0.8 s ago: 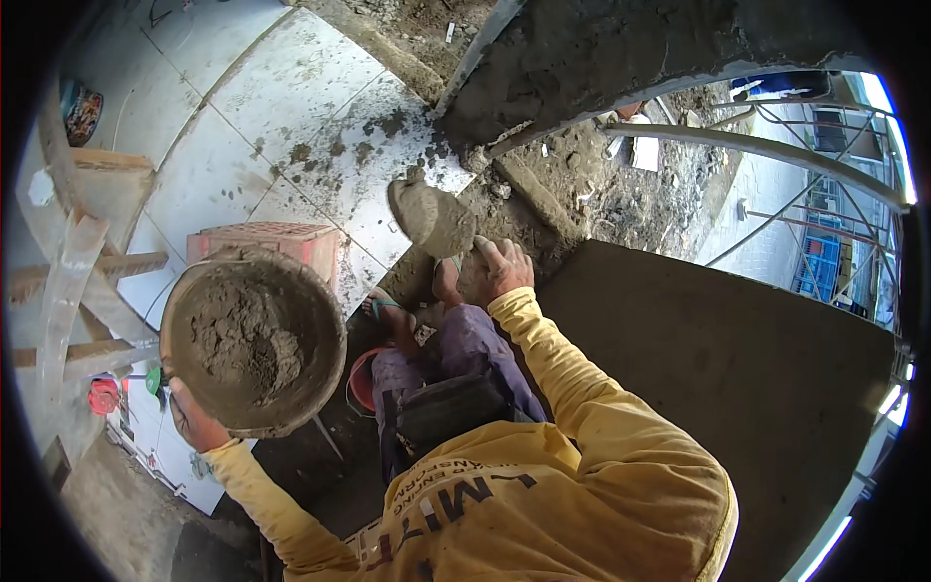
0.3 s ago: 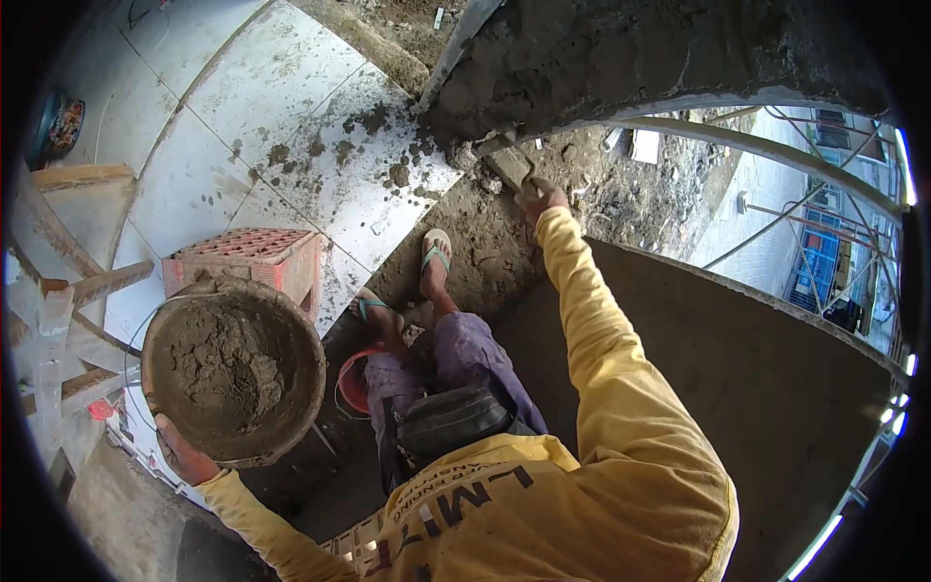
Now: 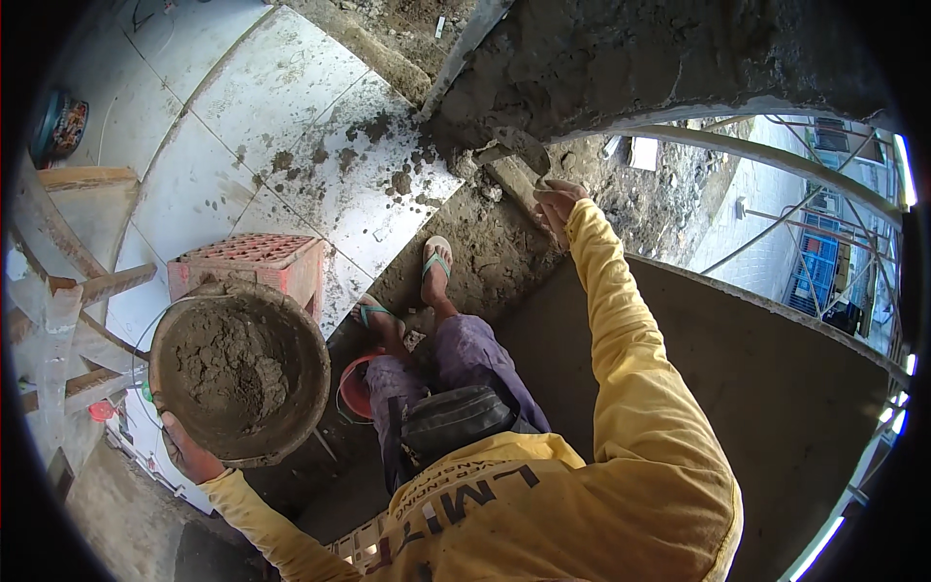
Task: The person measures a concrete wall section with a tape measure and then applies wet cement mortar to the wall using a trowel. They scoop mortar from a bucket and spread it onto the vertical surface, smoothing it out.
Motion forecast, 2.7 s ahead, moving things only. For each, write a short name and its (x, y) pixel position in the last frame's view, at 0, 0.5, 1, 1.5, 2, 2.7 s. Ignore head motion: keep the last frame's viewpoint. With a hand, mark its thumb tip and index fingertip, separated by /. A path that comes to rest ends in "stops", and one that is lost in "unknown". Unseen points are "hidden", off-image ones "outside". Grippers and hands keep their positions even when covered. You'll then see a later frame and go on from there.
metal masonry trowel: (529, 157) (538, 177) (568, 155) (621, 159) (652, 196) (516, 172)
left hand: (162, 417)/(166, 399) (164, 418)/(165, 400) (171, 406)/(181, 391) (169, 400)/(191, 417) (165, 407)/(182, 403) (164, 431)/(164, 411)
right hand: (536, 193)/(540, 184) (531, 237)/(547, 217) (555, 211)/(572, 192) (604, 229)/(627, 207) (630, 249)/(661, 237) (513, 200)/(523, 192)

